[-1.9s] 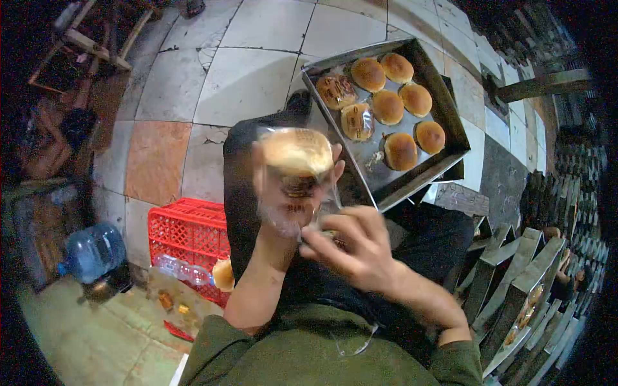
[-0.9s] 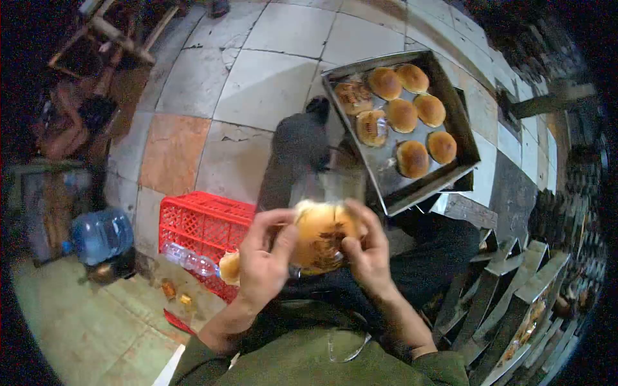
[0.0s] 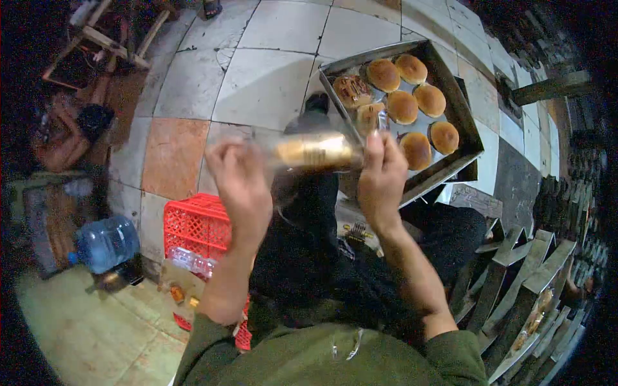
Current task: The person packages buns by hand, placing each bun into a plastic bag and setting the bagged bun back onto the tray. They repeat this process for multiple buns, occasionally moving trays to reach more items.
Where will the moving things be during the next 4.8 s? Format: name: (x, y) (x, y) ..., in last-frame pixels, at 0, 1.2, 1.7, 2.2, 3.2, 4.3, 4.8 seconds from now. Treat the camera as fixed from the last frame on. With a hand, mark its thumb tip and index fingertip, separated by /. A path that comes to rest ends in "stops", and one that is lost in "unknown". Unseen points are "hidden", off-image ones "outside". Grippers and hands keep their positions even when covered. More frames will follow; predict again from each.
bun in clear printed bag: (314, 152) (392, 173) stops
round golden bun: (415, 151) (415, 151) (415, 151) (415, 151) (420, 175) (377, 258) (358, 241)
clear printed plastic bag: hidden (362, 223) (365, 224) (361, 179) (362, 197) (350, 247) (377, 197)
left hand: (255, 143)/(256, 154) (314, 225)/(325, 228) (335, 223)/(343, 211) (326, 188)/(320, 196) (336, 182)/(337, 180) (301, 220)/(301, 209) (367, 275)/(372, 181)
right hand: (369, 134)/(365, 153) (390, 199)/(391, 193) (397, 210)/(398, 194) (411, 148)/(410, 145) (446, 139)/(425, 138) (390, 284)/(399, 231) (342, 336)/(384, 253)

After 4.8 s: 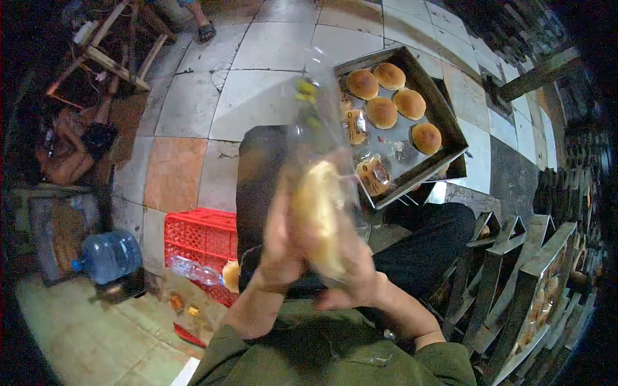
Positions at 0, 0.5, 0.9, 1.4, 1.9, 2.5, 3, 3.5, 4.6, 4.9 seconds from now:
round golden bun: (322, 220) (340, 201) (318, 181) (303, 185) (354, 213) (287, 230) (285, 158) (339, 175) (402, 156) (402, 156)
clear printed plastic bag: (317, 164) (340, 206) (318, 191) (309, 202) (350, 218) (289, 237) (286, 162) (336, 175) (402, 156) (402, 156)
left hand: (307, 226)/(318, 157) (296, 193)/(321, 172) (272, 151)/(309, 147) (246, 150)/(287, 135) (273, 205)/(283, 188) (251, 221)/(247, 213) (236, 170)/(239, 175) (183, 209)/(207, 187) (326, 231)/(321, 218) (339, 230)/(337, 204)
right hand: (305, 306)/(329, 213) (336, 228)/(345, 174) (306, 247)/(297, 231) (348, 250)/(344, 242) (357, 215)/(363, 176) (304, 241)/(306, 228) (321, 154)/(327, 169) (340, 184)/(348, 142) (354, 218)/(354, 212) (367, 213)/(363, 205)

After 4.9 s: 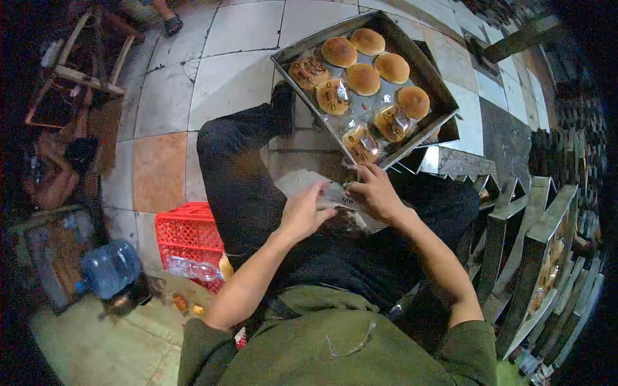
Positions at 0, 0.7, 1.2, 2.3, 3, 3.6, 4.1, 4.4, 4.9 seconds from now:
round golden bun: (413, 102) (413, 102) (412, 101) (375, 163) (417, 161) (402, 192) (403, 173) (373, 192) (383, 175)
clear printed plastic bag: (343, 205) (371, 129) (343, 101) (342, 121) (344, 140) (317, 184) (303, 170) (312, 187) (312, 192)
left hand: (330, 208)/(324, 181) (345, 142)/(349, 141) (318, 113)/(322, 118) (313, 111)/(316, 114) (308, 123)/(313, 119) (255, 170)/(252, 161) (237, 178)/(227, 174) (258, 185)/(248, 181) (266, 191)/(266, 196)
right hand: (358, 186)/(353, 178) (406, 112)/(403, 118) (425, 77)/(431, 84) (382, 151)/(375, 137) (442, 151)/(424, 142) (443, 175)/(410, 148) (415, 160)/(409, 150) (397, 180)/(384, 181) (404, 155)/(397, 148)

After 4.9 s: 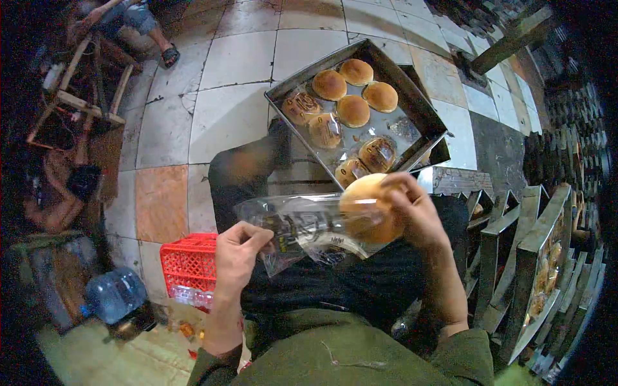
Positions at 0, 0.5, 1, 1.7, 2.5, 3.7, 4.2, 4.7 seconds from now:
round golden bun: (372, 208) (392, 205) (390, 237) (381, 241) (344, 219) (292, 186) (291, 185) (268, 183)
clear printed plastic bag: (307, 230) (306, 236) (311, 243) (313, 242) (313, 194) (302, 208) (299, 210) (282, 207)
left hand: (266, 230)/(266, 234) (258, 236)/(261, 233) (265, 228)/(270, 220) (269, 232)/(277, 224) (263, 227)/(247, 186) (230, 166)/(270, 150) (236, 166)/(267, 138) (218, 170)/(247, 144)
right hand: (388, 191)/(383, 185) (417, 175)/(396, 166) (428, 211)/(390, 199) (401, 224)/(389, 205) (346, 244)/(356, 205) (341, 248)/(338, 240) (342, 250)/(347, 238) (363, 244)/(363, 223)

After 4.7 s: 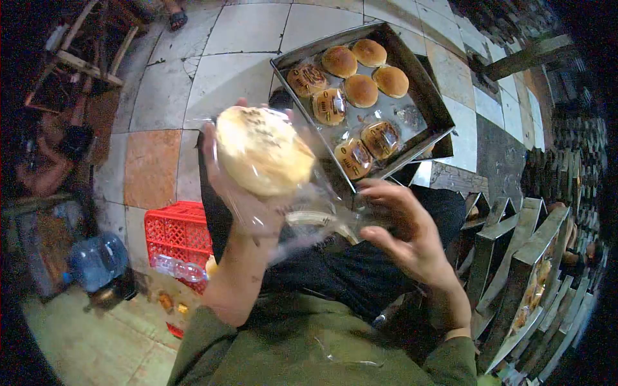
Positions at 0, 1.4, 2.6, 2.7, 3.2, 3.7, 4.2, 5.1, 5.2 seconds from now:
round golden bun: (264, 151) (278, 242) (274, 207) (273, 222) (420, 111) stops
clear printed plastic bag: (275, 179) (282, 241) (276, 207) (277, 223) (420, 111) stops
clear printed plastic bag: hidden hidden hidden hidden hidden (333, 217) (351, 167) (355, 137) (343, 125)
left hand: (209, 128)/(245, 102) (193, 200)/(200, 194) (234, 211)/(235, 212) (238, 221)/(242, 225) (181, 218)/(190, 202) (333, 193)/(329, 178) (304, 165)/(309, 152) (286, 131)/(321, 122) (302, 133)/(317, 125)
right hand: (364, 229)/(366, 205) (278, 206)/(276, 197) (305, 202)/(311, 217) (305, 219)/(316, 205) (400, 143)/(410, 145) (344, 204)/(338, 194) (398, 161)/(391, 148) (371, 87)/(369, 84) (374, 82)/(371, 79)

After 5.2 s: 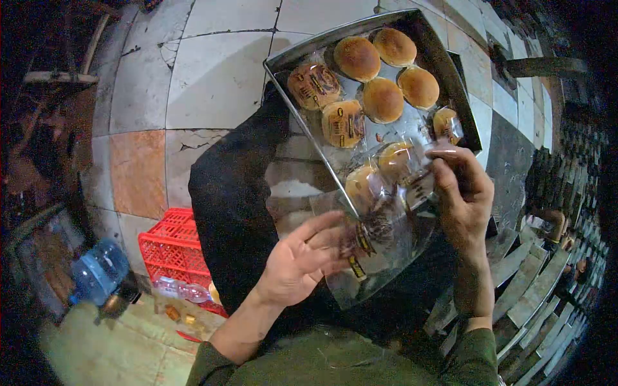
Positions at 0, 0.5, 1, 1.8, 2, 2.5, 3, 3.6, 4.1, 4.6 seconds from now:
round golden bun: (382, 99) (382, 99) (404, 118) (336, 314) (316, 309) (269, 274) (253, 249) (286, 295) (284, 266) (316, 301)
clear printed plastic bag: (377, 232) (348, 171) (349, 172) (346, 331) (310, 345) (275, 336) (279, 303) (305, 351) (303, 316) (311, 322)
left hand: (322, 255)/(337, 209) (302, 187)/(294, 190) (291, 184)/(296, 186) (349, 373)/(299, 254) (279, 369)/(326, 282) (189, 318)/(240, 272) (185, 289)/(226, 254) (211, 343)/(265, 312) (210, 308)/(262, 264) (262, 365)/(249, 322)
right hand: (431, 164)/(426, 155) (399, 83)/(402, 86) (412, 107)/(404, 96) (316, 380)/(332, 344) (322, 371)/(321, 362) (336, 364)/(338, 362) (352, 385)/(355, 378) (356, 379)/(368, 367) (357, 374)/(360, 370) (335, 343)/(343, 295)

